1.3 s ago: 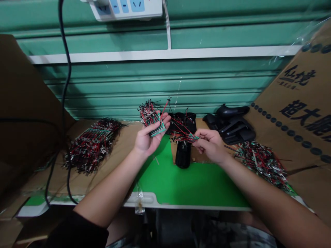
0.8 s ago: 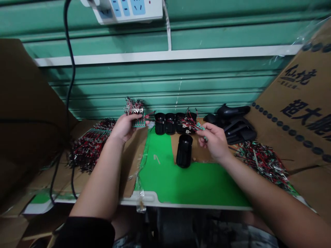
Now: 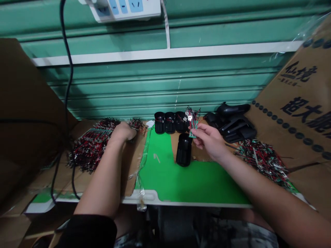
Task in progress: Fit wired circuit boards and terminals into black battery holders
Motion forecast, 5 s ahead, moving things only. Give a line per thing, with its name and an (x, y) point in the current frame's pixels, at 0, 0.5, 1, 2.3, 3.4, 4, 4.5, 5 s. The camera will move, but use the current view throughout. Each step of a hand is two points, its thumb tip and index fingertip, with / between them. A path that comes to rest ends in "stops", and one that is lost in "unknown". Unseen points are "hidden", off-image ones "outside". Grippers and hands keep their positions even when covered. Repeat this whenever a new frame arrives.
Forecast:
small wired circuit board with terminals: (192, 125) (190, 126) (190, 132) (175, 120) (188, 129) (188, 137) (187, 126) (190, 132)
left hand: (136, 135)/(131, 130) (184, 134)/(182, 128) (189, 140)/(185, 137) (177, 129)/(173, 123) (188, 141)/(181, 134) (185, 142)/(181, 136) (175, 132)/(173, 128) (184, 137)/(181, 135)
right hand: (189, 130)/(195, 132) (183, 138)/(186, 139) (186, 135)/(190, 145) (194, 124)/(195, 127) (185, 136)/(184, 143) (184, 140)/(184, 145) (189, 132)/(189, 135) (188, 137)/(188, 142)

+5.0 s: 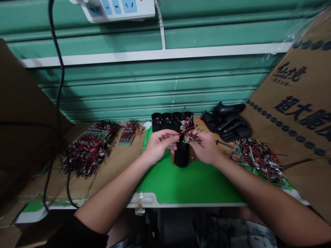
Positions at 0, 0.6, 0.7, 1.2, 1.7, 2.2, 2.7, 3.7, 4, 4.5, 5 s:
small wired circuit board with terminals: (187, 133) (189, 134) (189, 134) (189, 134) (189, 135) (188, 139) stops
left hand: (182, 138)/(178, 136) (179, 134)/(175, 133) (178, 132)/(174, 132) (178, 135)/(175, 134) (177, 132)/(176, 137) (181, 136)/(178, 138) (179, 135)/(176, 137) (181, 138)/(179, 138) (182, 139)/(180, 139) (178, 133)/(175, 136) (163, 122)/(161, 126)
right hand: (186, 138)/(186, 143) (187, 138)/(191, 146) (188, 138)/(190, 145) (189, 139)/(192, 146) (189, 138)/(192, 146) (186, 144)/(190, 151) (185, 146)/(189, 152) (183, 147)/(187, 153) (183, 147)/(186, 153) (183, 146)/(188, 154) (186, 144)/(189, 151)

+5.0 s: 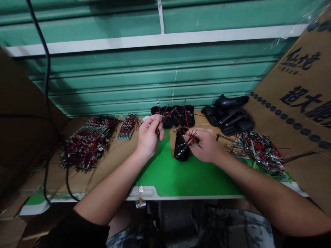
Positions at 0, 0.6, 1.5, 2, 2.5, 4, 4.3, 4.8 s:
small wired circuit board with terminals: (188, 134) (187, 127) (183, 134) (190, 116) (190, 119) (181, 122) (180, 120) (184, 124)
small wired circuit board piece: (161, 117) (148, 131) (143, 139) stops
short strip of wired circuit boards: hidden hidden hidden (160, 142) (168, 140) (161, 160) stops
left hand: (162, 115)/(160, 120) (150, 134)/(139, 126) (180, 132)/(175, 136) (163, 135)/(161, 137) (165, 132)/(164, 133) (181, 129)/(179, 133) (187, 134)/(182, 129) (183, 130)/(179, 130)
right hand: (186, 138)/(189, 145) (183, 129)/(182, 134) (175, 141)/(177, 149) (188, 125)/(191, 127) (185, 131)/(191, 127) (186, 126)/(188, 124) (183, 127)/(184, 126) (183, 128)/(187, 128)

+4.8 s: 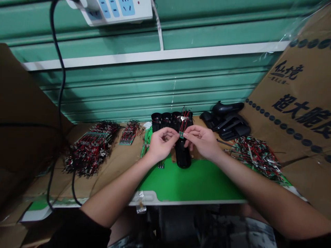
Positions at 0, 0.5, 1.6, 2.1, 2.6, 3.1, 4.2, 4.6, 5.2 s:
small wired circuit board with terminals: (183, 130) (183, 133) (181, 129) (180, 131) (166, 120) (183, 131) (183, 133) (179, 135) (183, 138)
single circuit board with red and black wires: hidden hidden (189, 138) (184, 146) (199, 138) (200, 162) stops
left hand: (182, 136)/(178, 136) (180, 139)/(179, 139) (176, 135)/(173, 138) (181, 135)/(177, 137) (167, 124)/(165, 127) (184, 135)/(179, 138) (183, 138)/(180, 140) (181, 132)/(178, 134) (182, 133)/(177, 136)
right hand: (182, 134)/(186, 134) (181, 136)/(182, 134) (184, 139)/(187, 139) (185, 150)/(186, 152) (205, 149)/(209, 153) (183, 134)/(181, 131) (183, 134)/(182, 133) (179, 143)/(178, 140) (183, 135)/(182, 137)

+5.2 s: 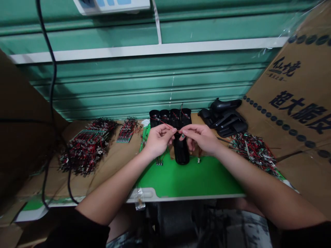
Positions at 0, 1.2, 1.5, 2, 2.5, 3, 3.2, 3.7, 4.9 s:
small wired circuit board with terminals: (182, 135) (186, 125) (186, 127) (183, 132) (183, 132) (183, 133) (183, 134) (183, 135) (175, 136)
black battery holder: (182, 149) (177, 143) (174, 137) (176, 137) (177, 137) (176, 138) (178, 139) (177, 139) (170, 136)
left hand: (181, 129)/(175, 133) (180, 149)/(175, 136) (180, 137)/(176, 132) (181, 135)/(178, 130) (183, 134)/(179, 129) (182, 133)/(178, 130) (183, 134)/(179, 128) (182, 134)/(178, 130) (171, 126)/(169, 128)
right hand: (181, 131)/(180, 134) (188, 127)/(184, 122) (187, 129)/(184, 123) (181, 137)/(180, 128) (182, 139)/(180, 129) (182, 136)/(182, 130) (179, 135)/(182, 132) (180, 135)/(182, 134) (182, 145)/(180, 140)

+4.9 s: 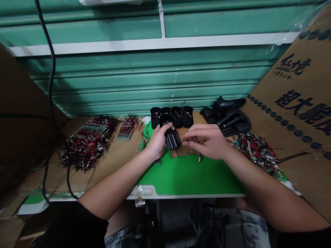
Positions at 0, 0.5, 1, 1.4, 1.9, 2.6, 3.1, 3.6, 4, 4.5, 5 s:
small wired circuit board with terminals: (176, 134) (185, 131) (184, 132) (184, 132) (184, 133) (183, 127) (180, 129) (162, 110) (155, 112) stops
black battery holder: (171, 134) (181, 144) (184, 148) (184, 147) (180, 144) (182, 133) (180, 133) (159, 115) (155, 115) stops
left hand: (173, 123)/(170, 126) (188, 143)/(185, 132) (188, 137)/(188, 133) (187, 134)/(188, 135) (184, 131)/(186, 132) (188, 143)/(177, 126) (186, 144)/(176, 130) (162, 120)/(158, 115) (157, 120)/(152, 117) (159, 120)/(151, 118) (156, 120)/(149, 113)
right hand: (184, 143)/(181, 138) (188, 127)/(189, 126) (182, 133)/(185, 129) (185, 129)/(185, 127) (186, 134)/(184, 131) (181, 151)/(183, 124) (178, 152)/(179, 121) (180, 146)/(183, 111) (182, 142)/(181, 116) (211, 123)/(204, 117) (225, 122)/(217, 121)

